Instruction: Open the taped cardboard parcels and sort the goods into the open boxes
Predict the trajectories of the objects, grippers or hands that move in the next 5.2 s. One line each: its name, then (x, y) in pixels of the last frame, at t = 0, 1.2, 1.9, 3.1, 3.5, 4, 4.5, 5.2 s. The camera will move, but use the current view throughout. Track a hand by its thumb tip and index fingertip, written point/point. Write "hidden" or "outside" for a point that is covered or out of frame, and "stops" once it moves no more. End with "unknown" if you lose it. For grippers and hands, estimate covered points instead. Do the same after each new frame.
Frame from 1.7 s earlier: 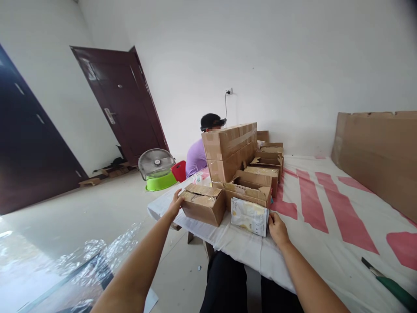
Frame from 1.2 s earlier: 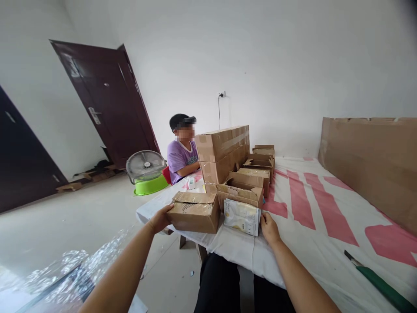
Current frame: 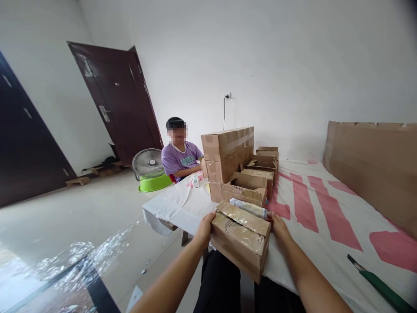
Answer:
small taped cardboard box: (240, 238) (284, 251) (281, 247) (280, 246) (280, 246) (281, 247) (278, 252) (278, 252)
green utility knife: (379, 286) (379, 286) (351, 232) (317, 241) (370, 273) (381, 302) stops
left hand: (215, 211)/(220, 216) (247, 245)/(247, 225) (240, 223)/(246, 215) (246, 220)/(253, 214) stops
right hand: (269, 209)/(266, 216) (353, 272)/(357, 262) (349, 243)/(344, 223) (335, 246)/(319, 241) (375, 275)/(360, 263) (301, 224)/(295, 220) (261, 217)/(257, 221) (268, 220)/(263, 216)

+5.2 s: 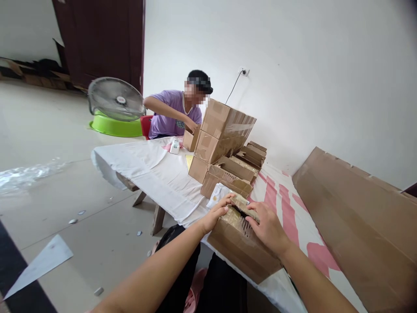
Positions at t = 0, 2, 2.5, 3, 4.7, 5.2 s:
small taped cardboard box: (244, 243) (247, 239) (247, 238) (248, 239) (250, 239) (252, 239)

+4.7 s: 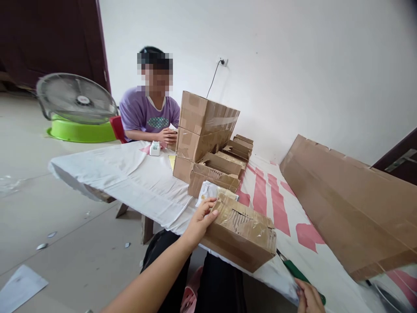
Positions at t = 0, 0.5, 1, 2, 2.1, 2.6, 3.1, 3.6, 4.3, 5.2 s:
green utility knife: (298, 275) (298, 275) (298, 275) (301, 263) (304, 266) (285, 272) (283, 270) (284, 268) (276, 259) (285, 267)

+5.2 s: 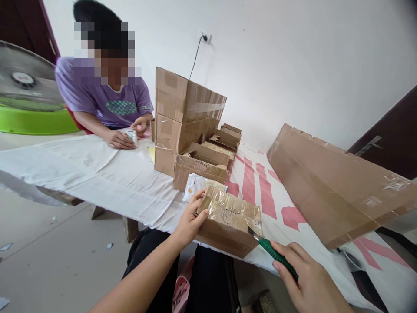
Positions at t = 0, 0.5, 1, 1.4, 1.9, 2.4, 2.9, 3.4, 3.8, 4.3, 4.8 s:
green utility knife: (273, 253) (274, 255) (271, 247) (285, 247) (275, 245) (269, 242) (270, 256) (267, 248) (269, 256) (269, 255) (265, 245)
right hand: (278, 258)/(268, 243) (278, 260)/(267, 244) (276, 253)/(267, 236) (287, 256)/(284, 239) (278, 252)/(273, 238) (272, 251)/(267, 235) (275, 266)/(268, 248) (271, 258)/(265, 242) (272, 265)/(265, 247) (273, 264)/(263, 240) (270, 252)/(260, 234)

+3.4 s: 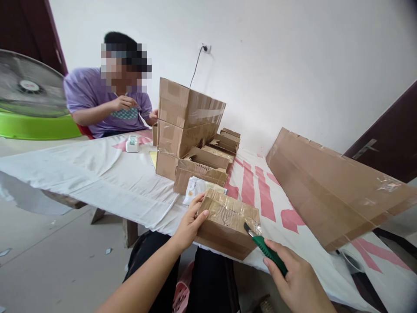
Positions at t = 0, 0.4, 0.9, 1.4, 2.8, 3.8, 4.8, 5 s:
green utility knife: (266, 249) (268, 256) (267, 254) (264, 245) (265, 267) (256, 265) (257, 268) (254, 265)
left hand: (208, 209)/(212, 201) (208, 209)/(213, 201) (209, 208)/(212, 202) (208, 208)/(212, 204) (249, 224)/(242, 221) (243, 224)/(243, 224) (239, 227)/(246, 229) (239, 225)/(244, 226)
right hand: (270, 258)/(264, 242) (271, 264)/(263, 247) (272, 264)/(261, 241) (268, 252)/(259, 234) (272, 281)/(264, 253) (257, 280)/(261, 252) (257, 281)/(259, 252) (254, 280)/(259, 252)

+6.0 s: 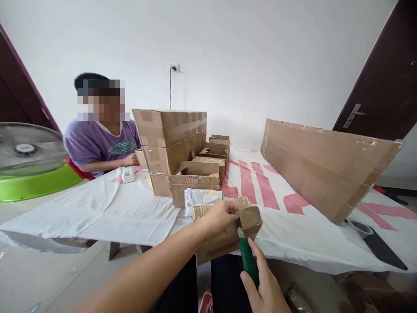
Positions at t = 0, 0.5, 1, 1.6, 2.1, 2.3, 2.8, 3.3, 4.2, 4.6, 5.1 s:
green utility knife: (247, 255) (241, 248) (243, 243) (256, 238) (268, 231) (252, 212) (238, 205) (242, 205) (240, 202) (250, 203) (246, 201)
right hand: (248, 271)/(250, 241) (241, 264)/(248, 239) (246, 257)/(247, 233) (264, 250)/(254, 226) (260, 237)/(259, 231) (251, 224)/(252, 215) (245, 220)/(242, 207) (244, 219)/(246, 209) (244, 217)/(245, 207) stops

